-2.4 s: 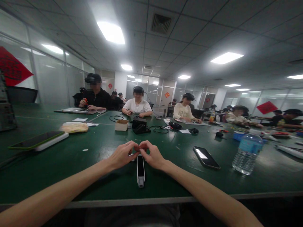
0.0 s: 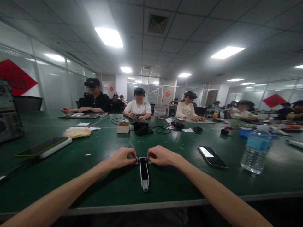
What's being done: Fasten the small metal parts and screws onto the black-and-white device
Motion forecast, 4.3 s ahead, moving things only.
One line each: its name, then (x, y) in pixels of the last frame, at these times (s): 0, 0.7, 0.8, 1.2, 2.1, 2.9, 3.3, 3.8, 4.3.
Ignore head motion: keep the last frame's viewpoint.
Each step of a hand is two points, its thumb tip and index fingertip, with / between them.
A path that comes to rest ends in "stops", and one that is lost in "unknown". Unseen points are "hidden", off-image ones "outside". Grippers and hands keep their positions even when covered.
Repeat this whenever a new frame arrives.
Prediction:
left hand: (137, 161)/(136, 160) (136, 160)/(136, 159) (136, 160)/(136, 159) (136, 161)/(136, 158) (136, 160)/(137, 157) (137, 160)/(138, 156) (136, 161)/(138, 156) (137, 161)/(138, 156) (137, 153)/(138, 154)

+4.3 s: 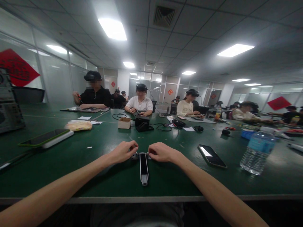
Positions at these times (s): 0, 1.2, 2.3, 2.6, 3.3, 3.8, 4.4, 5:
black-and-white device with metal bracket: (144, 168) (144, 168) (143, 170) (145, 167) (179, 143) (186, 142) stops
left hand: (137, 149)/(138, 149) (138, 150)/(138, 150) (137, 150)/(138, 150) (137, 149)/(137, 149) (136, 152)/(137, 151) (136, 154)/(137, 155) stops
right hand: (150, 155)/(150, 155) (150, 155)/(150, 155) (138, 169)/(138, 166) (139, 166)/(140, 163) (178, 143)/(175, 140) (185, 139)/(183, 136) stops

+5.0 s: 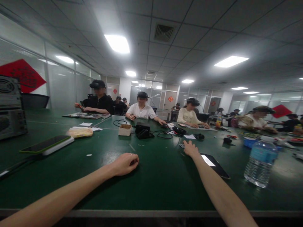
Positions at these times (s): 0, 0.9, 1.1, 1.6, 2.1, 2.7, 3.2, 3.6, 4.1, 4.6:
right hand: (185, 147)/(183, 143) (184, 148)/(182, 143) (184, 148)/(182, 144) (185, 148)/(182, 143) (184, 148)/(182, 142) (184, 148)/(182, 143) (184, 148)/(184, 141) (187, 147)/(190, 143) (186, 147)/(188, 142) (186, 146)/(191, 143)

